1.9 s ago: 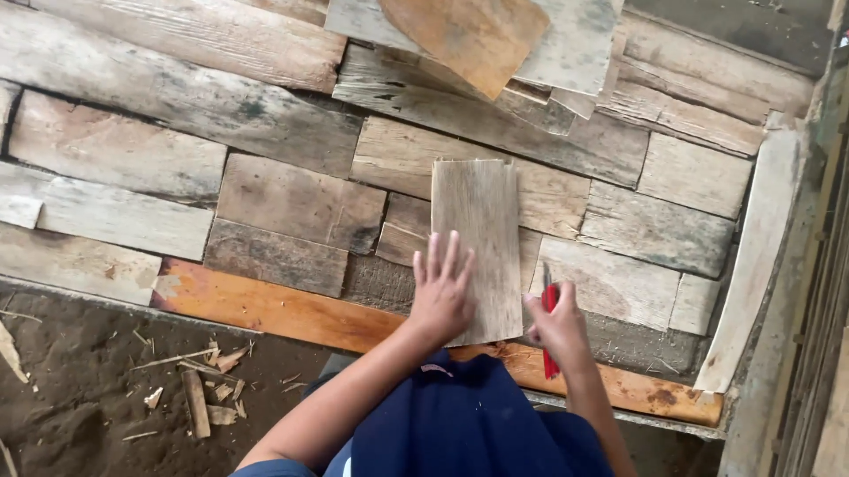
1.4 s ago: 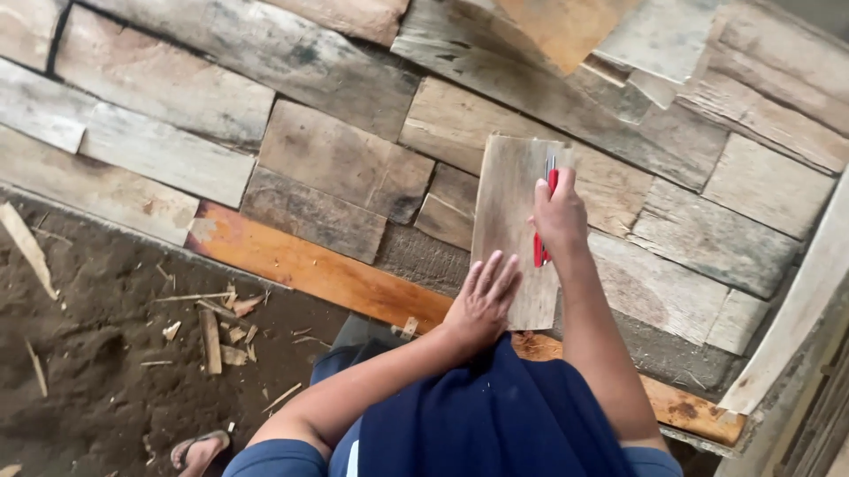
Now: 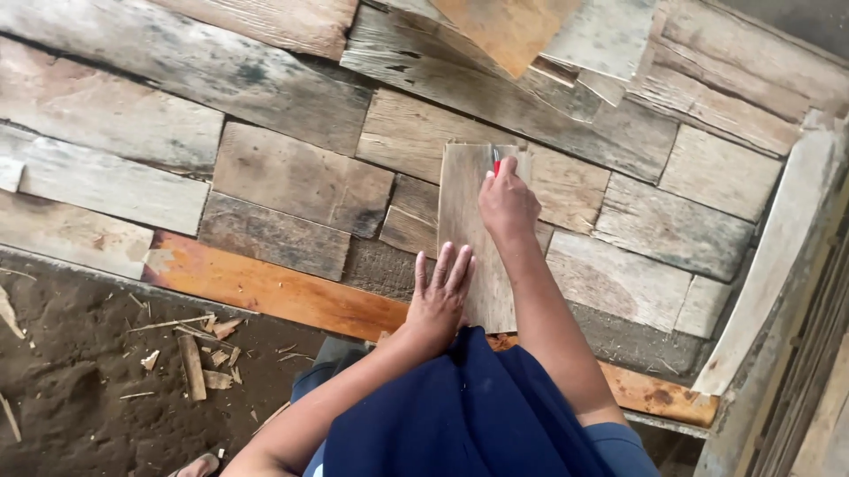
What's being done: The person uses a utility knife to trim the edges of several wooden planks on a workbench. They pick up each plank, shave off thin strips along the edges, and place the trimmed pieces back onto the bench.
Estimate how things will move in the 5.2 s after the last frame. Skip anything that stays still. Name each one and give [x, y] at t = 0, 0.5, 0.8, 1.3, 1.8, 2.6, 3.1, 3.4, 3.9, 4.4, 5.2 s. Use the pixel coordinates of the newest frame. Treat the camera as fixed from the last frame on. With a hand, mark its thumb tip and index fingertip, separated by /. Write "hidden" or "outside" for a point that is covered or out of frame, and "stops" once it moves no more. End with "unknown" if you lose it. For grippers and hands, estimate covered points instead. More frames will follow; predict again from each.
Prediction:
red utility knife: [499, 188] [496, 216] [497, 245] [497, 291] [496, 335] [502, 380] [525, 335] [535, 337] [577, 335] [590, 326] [542, 340]
tan wooden plank: [484, 238] [484, 237] [481, 238] [481, 238] [482, 235] [480, 239] [482, 239] [491, 236] [492, 228] [491, 294] [457, 287]
narrow pale wooden strip: hidden hidden hidden hidden hidden hidden hidden hidden [577, 207] [617, 225] [617, 225]
left hand: [461, 322]/[471, 265] [460, 313]/[471, 261] [463, 321]/[470, 261] [463, 319]/[470, 261] [454, 314]/[478, 261] [455, 317]/[482, 269] [451, 297]/[429, 263] [449, 290]/[442, 284] [462, 301]/[452, 297] [423, 284]/[436, 279] [346, 271]/[359, 249]
right hand: [489, 177]/[500, 174] [485, 197]/[497, 196] [484, 226]/[494, 225] [488, 269]/[494, 268] [489, 313]/[497, 311] [494, 369]/[499, 372] [491, 319]/[528, 312] [512, 323]/[535, 318] [550, 320]/[560, 333] [571, 301]/[585, 292] [528, 312]/[542, 320]

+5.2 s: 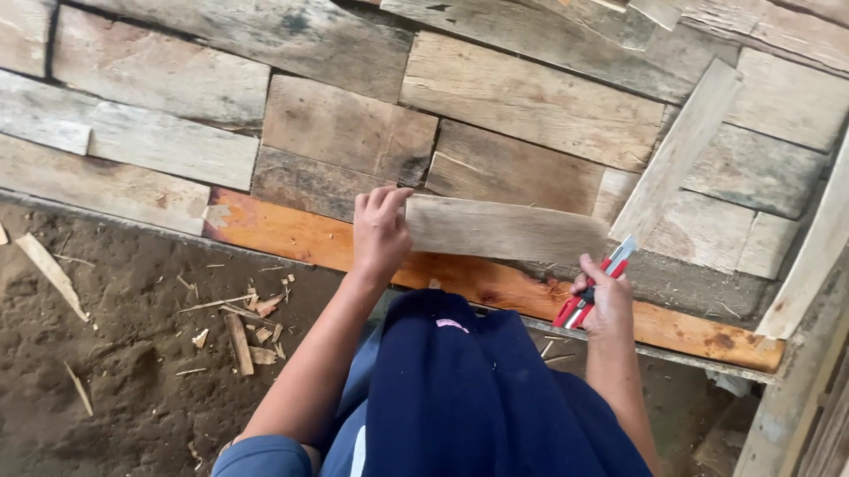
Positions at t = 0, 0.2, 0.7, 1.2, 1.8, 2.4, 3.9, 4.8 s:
red utility knife: [596, 282] [645, 259] [555, 262] [542, 262] [530, 259] [596, 280] [588, 277] [589, 272]
tan wooden plank: [507, 231] [551, 231] [481, 202] [496, 231] [491, 237] stops
left hand: [396, 218]/[409, 193] [493, 234]/[494, 187] [502, 250]/[489, 234] [493, 292]/[488, 302] [458, 261]/[462, 223] [472, 259]/[471, 215] [470, 260]/[475, 220] [486, 270]/[503, 216]
right hand: [580, 255]/[595, 262] [627, 236]/[645, 229] [525, 273]/[553, 225] [522, 284]/[539, 225] [518, 280]/[521, 219] [568, 274]/[583, 262] [569, 267]/[590, 241] [566, 271]/[586, 235]

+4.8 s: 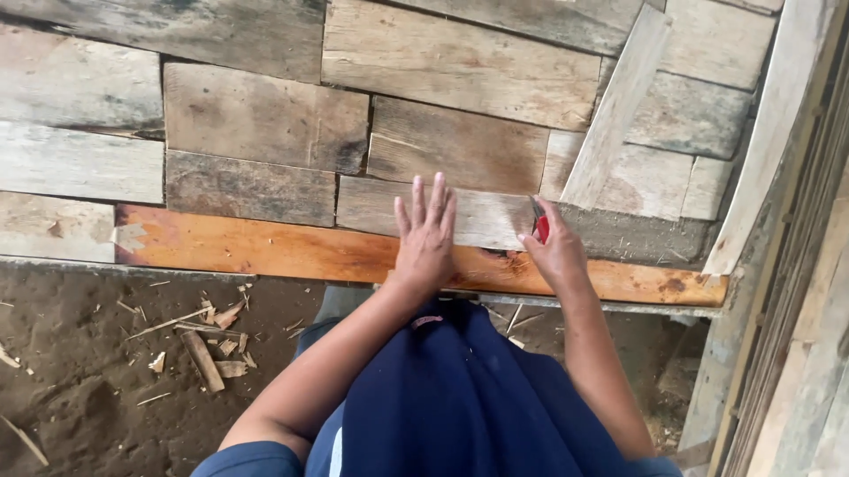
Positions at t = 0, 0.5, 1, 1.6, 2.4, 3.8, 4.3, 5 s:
red utility knife: [544, 237] [549, 230] [490, 196] [484, 196] [518, 201] [519, 202] [561, 207] [547, 196]
left hand: [442, 250]/[452, 191] [487, 221]/[425, 182] [483, 220]/[420, 181] [486, 219]/[424, 178] [499, 218]/[429, 175] stops
right hand: [522, 239]/[537, 200] [528, 229]/[533, 199] [476, 202]/[480, 195] [476, 202]/[480, 193] [515, 205]/[517, 202] [517, 205]/[510, 192] [557, 213]/[559, 210] [532, 202]/[543, 190]

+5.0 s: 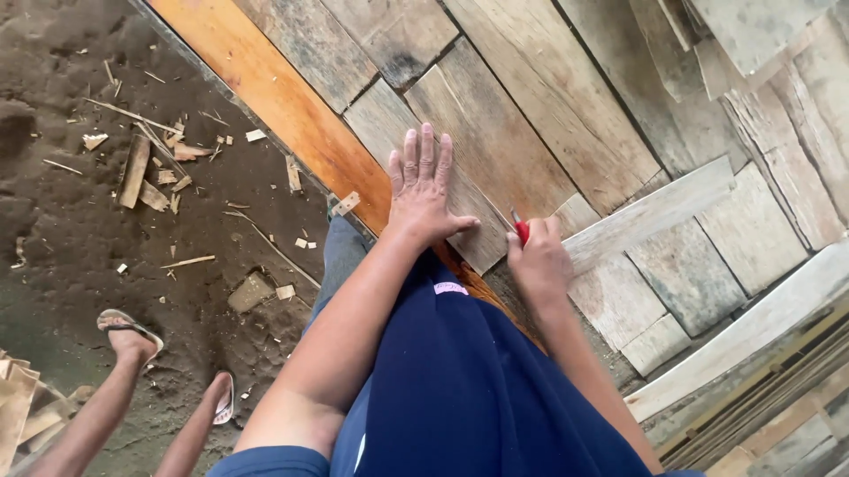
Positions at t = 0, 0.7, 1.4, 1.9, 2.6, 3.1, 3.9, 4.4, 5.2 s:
red utility knife: [527, 241] [514, 225] [484, 317] [583, 277] [610, 335] [596, 375] [619, 402] [689, 380] [793, 36]
tan wooden plank: [430, 176] [429, 176] [421, 173] [419, 169] [398, 154] stops
narrow pale wooden strip: [641, 219] [641, 219] [641, 219] [648, 220] [595, 255] [574, 334] [571, 336] [622, 272] outside
thin wood sliver: [499, 213] [458, 197] [433, 288] hidden hidden hidden hidden hidden hidden
left hand: [476, 226]/[446, 138] [474, 226]/[444, 138] [472, 227]/[443, 137] [474, 228]/[450, 139] [475, 211]/[453, 141] [500, 284]/[518, 260] [501, 282]/[515, 260] [535, 263]/[552, 223] outside
right hand: [510, 236]/[527, 235] [486, 232]/[486, 228] [465, 318]/[473, 312] [556, 260]/[589, 266] [563, 341]/[616, 311] [576, 382]/[602, 340] [599, 388]/[625, 381] [674, 353]/[685, 350] [753, 11]/outside

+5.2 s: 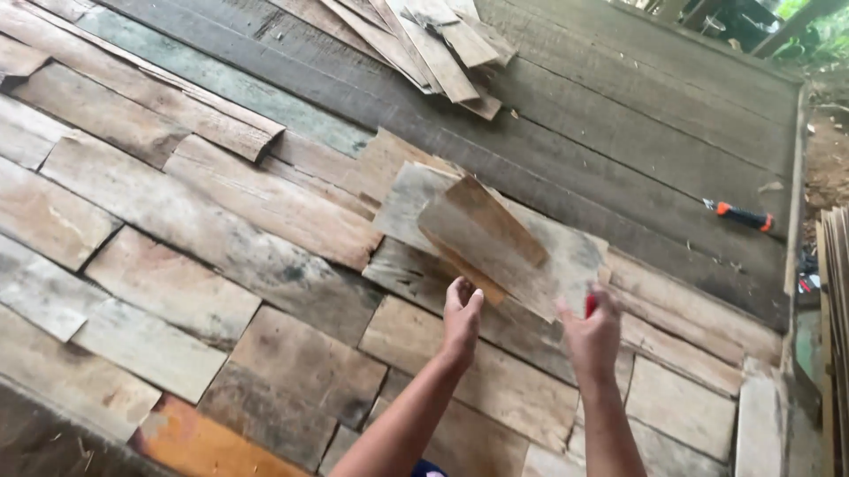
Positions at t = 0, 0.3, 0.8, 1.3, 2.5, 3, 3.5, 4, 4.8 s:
red utility knife: [592, 310] [505, 293] [529, 263] [554, 242] [531, 247] [561, 368] outside outside [636, 392]
narrow pale wooden strip: [497, 258] [483, 242] [490, 215] [503, 197] [482, 194] [499, 236] hidden hidden hidden
wide brown wooden sheet: hidden hidden [455, 239] [472, 243] [448, 239] [419, 324] outside outside [532, 280]
grey speckled wooden sheet: [488, 244] [488, 244] [497, 229] [508, 214] [491, 215] [480, 225] stops
orange-brown wooden sheet: [484, 236] [484, 236] [496, 215] [499, 196] [485, 187] [500, 216] stops
left hand: [482, 292]/[464, 278] [469, 281]/[461, 267] [480, 269]/[477, 245] [465, 251]/[467, 261] [454, 240]/[456, 244] [395, 363]/[391, 361] outside outside [517, 343]/[498, 312]
right hand: [561, 302]/[592, 283] [490, 294]/[492, 258] [515, 266]/[519, 248] [538, 247]/[541, 232] [517, 244]/[514, 227] [548, 336]/[546, 325] outside outside [620, 362]/[630, 367]

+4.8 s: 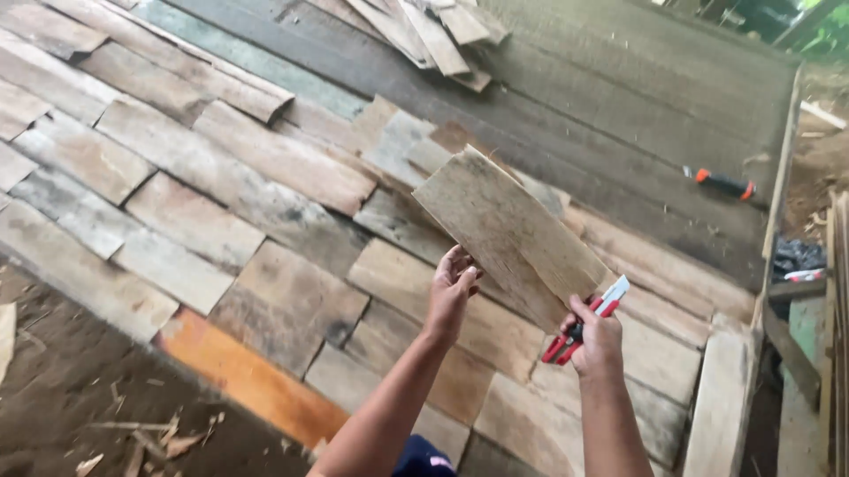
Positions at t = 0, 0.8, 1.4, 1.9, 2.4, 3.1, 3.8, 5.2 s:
red utility knife: [586, 322] [482, 187] [498, 175] [491, 209] [591, 433] outside outside [629, 393]
wide brown wooden sheet: [511, 238] [495, 187] [496, 178] [502, 183] [502, 183] [502, 183] hidden hidden
grey speckled wooden sheet: [458, 172] [458, 172] [444, 175] [378, 226] [487, 365] [574, 420] [589, 440] [600, 437]
orange-brown wooden sheet: [462, 140] [431, 156] [444, 153] [437, 166] hidden hidden hidden hidden
left hand: [474, 269]/[462, 246] [386, 155]/[383, 145] [429, 173]/[431, 174] [325, 218]/[329, 222] [446, 382]/[426, 351] [546, 461]/[550, 416] outside/[587, 449] [553, 463]/[581, 424]
right hand: [573, 295]/[583, 301] [457, 203]/[470, 172] [468, 190]/[474, 160] [461, 201]/[466, 201] [566, 427]/[564, 417] outside outside [631, 366]/[636, 369]

